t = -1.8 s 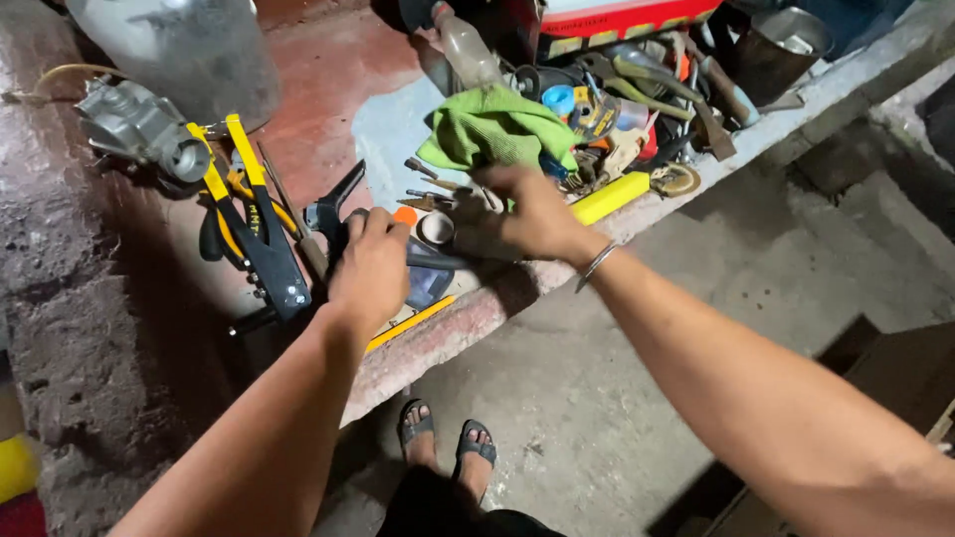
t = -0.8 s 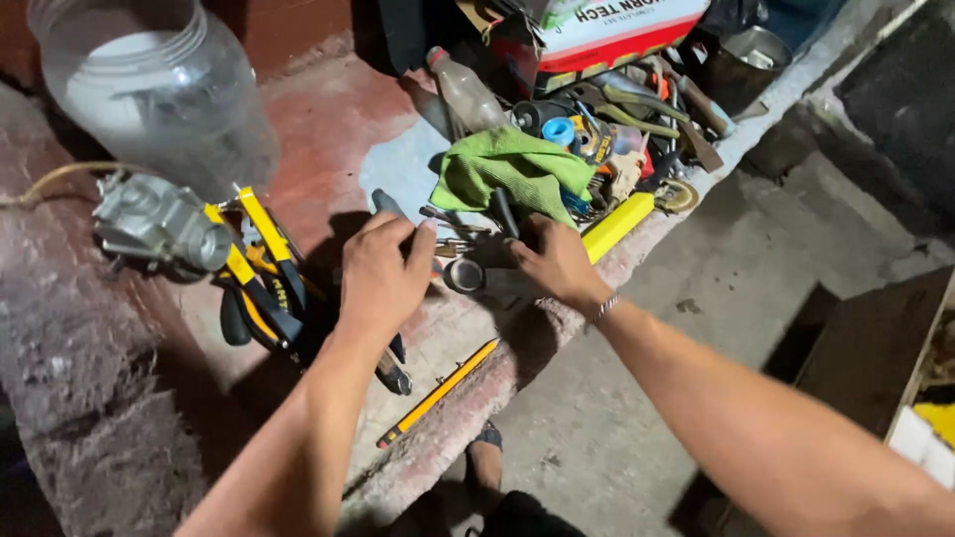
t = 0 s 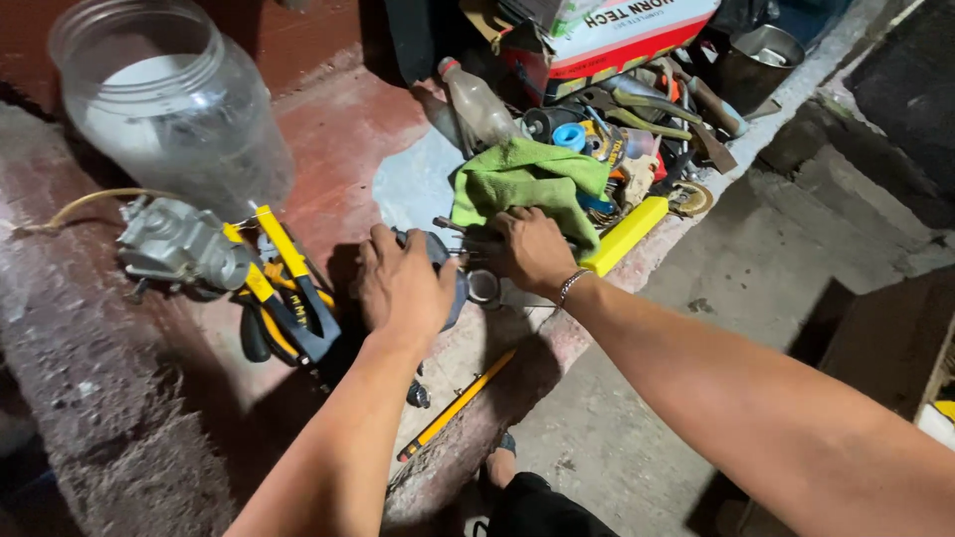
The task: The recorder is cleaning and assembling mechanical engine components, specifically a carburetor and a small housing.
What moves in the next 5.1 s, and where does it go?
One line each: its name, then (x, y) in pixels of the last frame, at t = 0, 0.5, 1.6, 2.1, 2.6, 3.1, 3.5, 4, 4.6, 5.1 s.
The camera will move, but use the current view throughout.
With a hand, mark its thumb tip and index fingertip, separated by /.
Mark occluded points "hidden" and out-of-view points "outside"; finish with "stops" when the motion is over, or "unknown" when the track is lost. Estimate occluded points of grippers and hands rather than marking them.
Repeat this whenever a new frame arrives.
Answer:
dark fabric pouch: (442, 276) (440, 288) (410, 257) (405, 217) (411, 211) (399, 208) (421, 210) (426, 218) (429, 252) (404, 242)
brass-colored step drill bit: hidden hidden hidden (490, 225) (454, 171) (428, 191) (445, 176) (437, 171) (432, 206) (409, 202)
left hand: (455, 266)/(420, 243) (456, 282)/(430, 239) (376, 199)/(384, 200) (335, 164)/(364, 161) (350, 174)/(369, 168) (327, 177)/(354, 164) (366, 185)/(396, 176) (393, 180)/(430, 187) (405, 208)/(431, 218) (386, 216)/(411, 198)
right hand: (500, 253)/(495, 219) (492, 263)/(481, 226) (474, 278)/(477, 255) (483, 235)/(478, 242) (446, 188)/(452, 190) (445, 196)/(446, 184) (461, 178)/(465, 162) (447, 164)/(454, 153) (441, 208)/(447, 198) (452, 217)/(451, 182)

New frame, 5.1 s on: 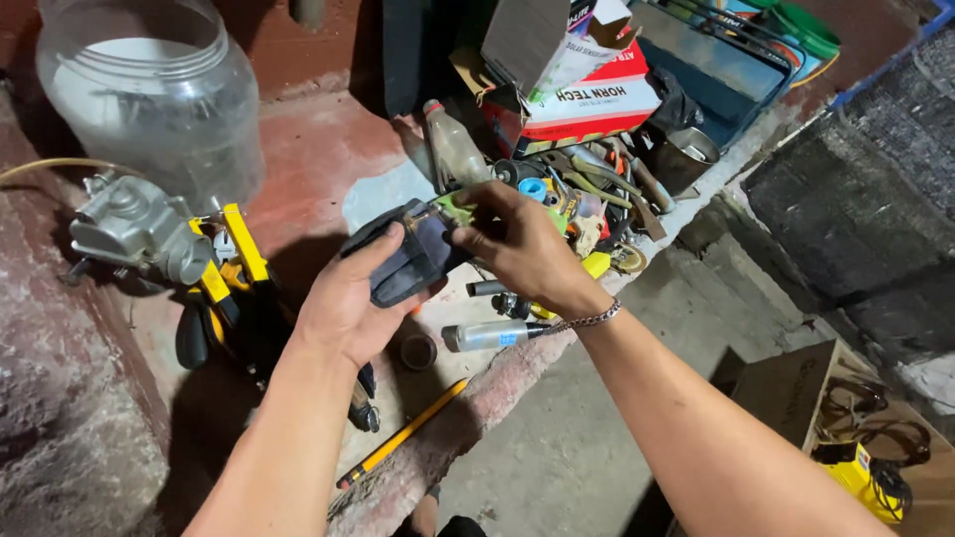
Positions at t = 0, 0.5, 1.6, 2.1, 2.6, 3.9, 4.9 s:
dark fabric pouch: (406, 254) (402, 237) (389, 240) (391, 248) (374, 254) (368, 294) (497, 278)
brass-colored step drill bit: (416, 219) (395, 202) (383, 198) (393, 202) (368, 210) (370, 247) hidden
small step drill bit: hidden (492, 183) (490, 207) (437, 231) hidden hidden hidden
left hand: (395, 227)/(416, 216) (365, 206)/(397, 203) (355, 206)/(384, 201) (364, 212)/(392, 206) (342, 217)/(373, 214) (353, 260)/(377, 257) (505, 255)/(512, 253)
right hand: (453, 238)/(454, 207) (493, 192)/(490, 177) (500, 183)/(494, 170) (462, 205)/(464, 189) (484, 225)/(478, 210) (408, 314)/(410, 272) (567, 246)/(569, 237)

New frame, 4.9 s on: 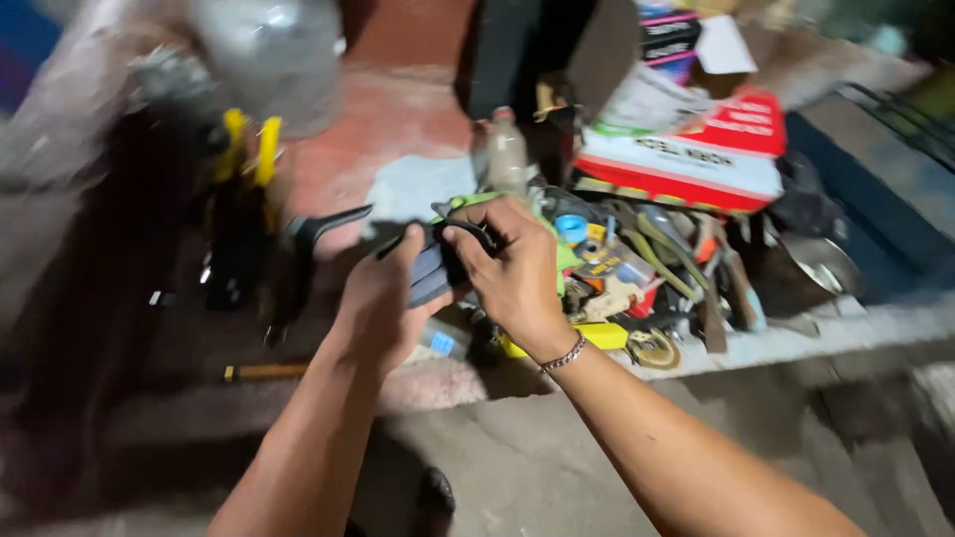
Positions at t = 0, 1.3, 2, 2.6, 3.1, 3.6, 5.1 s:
dark fabric pouch: (433, 264) (276, 229) (230, 227) stops
green cloth: (515, 224) (515, 224) (433, 217) (541, 238) (534, 242) (454, 174) (370, 144)
red square plastic case sleeve: hidden hidden hidden hidden (652, 275) (650, 261) (388, 282)
left hand: (411, 226)/(435, 234) (266, 213)/(241, 199) (396, 242)/(391, 244) (573, 279)/(560, 242) (561, 274)/(536, 237) (464, 181)/(439, 159) (386, 302)/(401, 263)
right hand: (453, 231)/(462, 224) (331, 330)/(333, 300) (411, 284)/(413, 260) (648, 288)/(662, 288) (637, 298)/(658, 277) (677, 242)/(685, 253) (406, 252)/(424, 271)

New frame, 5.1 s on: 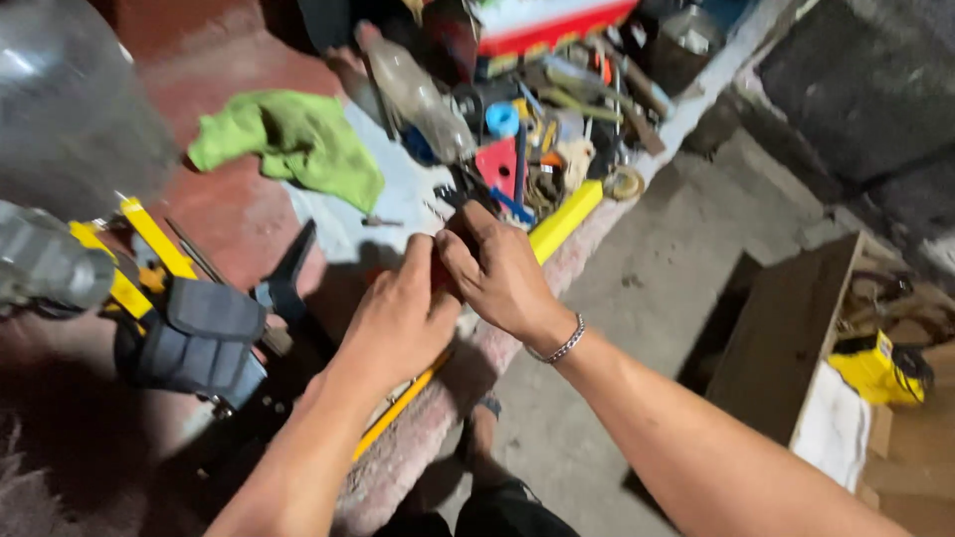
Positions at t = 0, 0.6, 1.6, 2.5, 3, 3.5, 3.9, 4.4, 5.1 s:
red square plastic case sleeve: (439, 276) (444, 289) (416, 294) (418, 282) (426, 271) (428, 270) (408, 276) (341, 246) (304, 219)
red plastic case inner tube: hidden hidden hidden hidden (461, 263) (468, 256) (459, 269) (416, 252) (417, 290)
left hand: (448, 295)/(431, 250) (437, 317)/(432, 253) (440, 295)/(420, 269) (465, 303)/(420, 255) (471, 309)/(416, 261) (481, 304)/(427, 271) (456, 313)/(399, 273) (370, 257)/(350, 229) (336, 224)/(307, 196)
right hand: (445, 237)/(467, 242) (453, 273)/(451, 265) (429, 266)/(432, 258) (444, 290)/(445, 266) (453, 289)/(451, 262) (453, 292)/(453, 269) (454, 291)/(464, 269) (429, 261)/(426, 252) (390, 247)/(394, 225)

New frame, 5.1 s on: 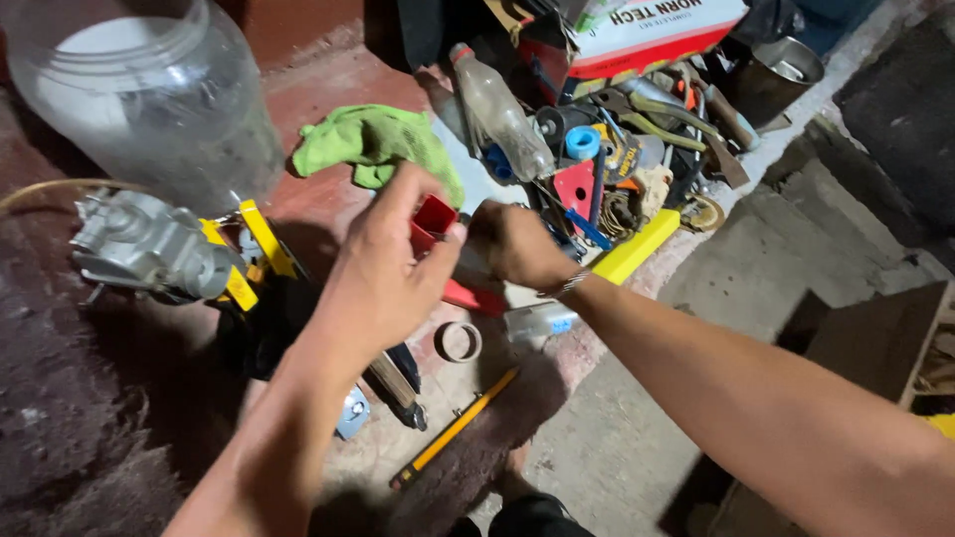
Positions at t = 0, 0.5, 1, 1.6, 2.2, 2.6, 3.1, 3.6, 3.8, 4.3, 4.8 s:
red square plastic case sleeve: (431, 224) (507, 265) (552, 240) (563, 216) (544, 229) (528, 234) (537, 253) (513, 248) (514, 245) (528, 219) (510, 198)
bunch of thin drill bits: (467, 221) (544, 233) (635, 215) (604, 228) (579, 245) (571, 235) (563, 243) (556, 250) (574, 245) (583, 223) (613, 198)
left hand: (459, 230)/(436, 203) (509, 282)/(499, 251) (564, 243)/(560, 216) (571, 235)/(563, 194) (527, 254)/(559, 210) (524, 260)/(550, 209) (550, 288)/(564, 249) (530, 291)/(531, 232) (535, 277)/(521, 246) (547, 245)/(542, 212) (557, 223)/(554, 191)
right hand: (471, 255)/(476, 234) (552, 249)/(569, 224) (654, 234)/(682, 215) (632, 252)/(614, 218) (589, 275)/(561, 225) (586, 258)/(567, 231) (554, 301)/(548, 281) (541, 272)/(534, 263) (552, 268)/(539, 259) (578, 236)/(579, 243) (636, 203)/(624, 219)

